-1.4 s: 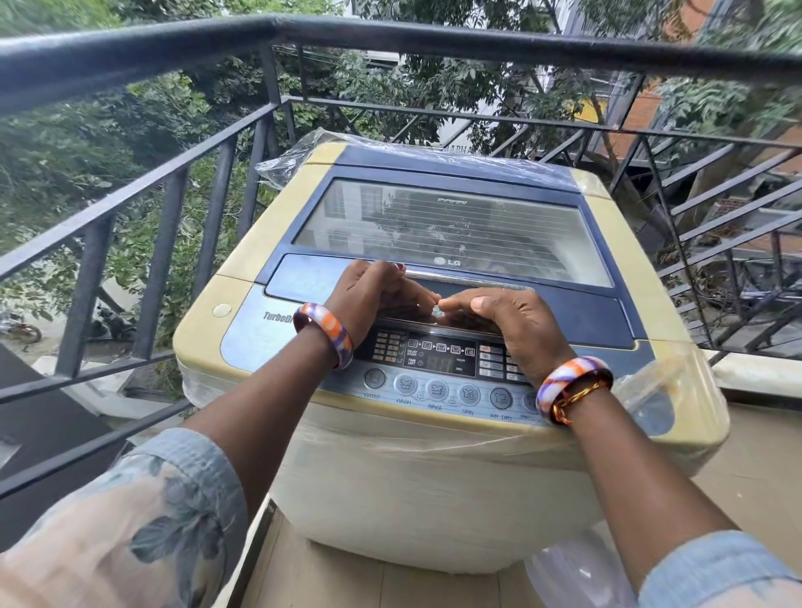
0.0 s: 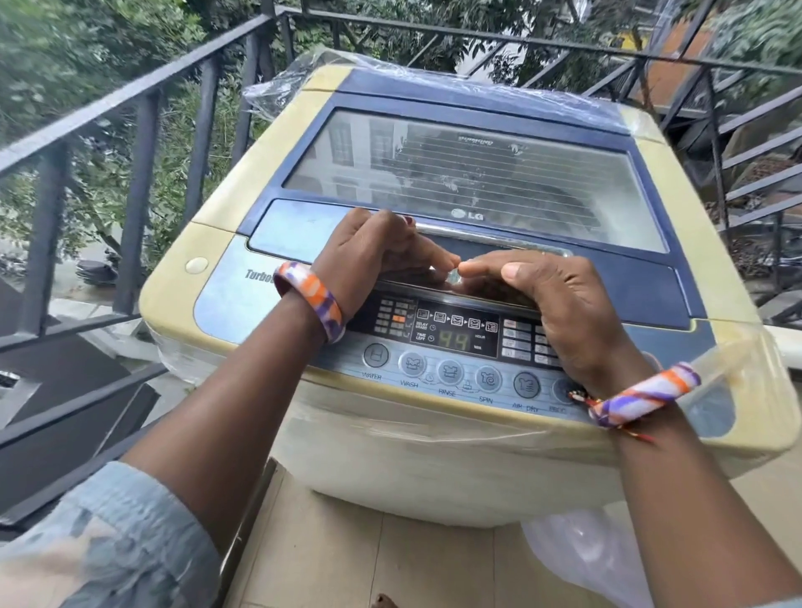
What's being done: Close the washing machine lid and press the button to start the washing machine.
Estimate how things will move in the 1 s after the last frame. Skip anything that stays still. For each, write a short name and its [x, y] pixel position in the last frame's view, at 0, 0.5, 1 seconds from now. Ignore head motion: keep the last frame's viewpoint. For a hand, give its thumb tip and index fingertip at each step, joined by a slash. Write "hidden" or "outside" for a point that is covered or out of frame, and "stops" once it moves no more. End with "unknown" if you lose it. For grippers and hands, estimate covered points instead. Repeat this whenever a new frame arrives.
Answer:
left hand: [409, 232]/[453, 268] [422, 235]/[452, 273] [469, 250]/[461, 258]
right hand: [508, 268]/[463, 271] [504, 267]/[460, 272] [485, 262]/[463, 263]

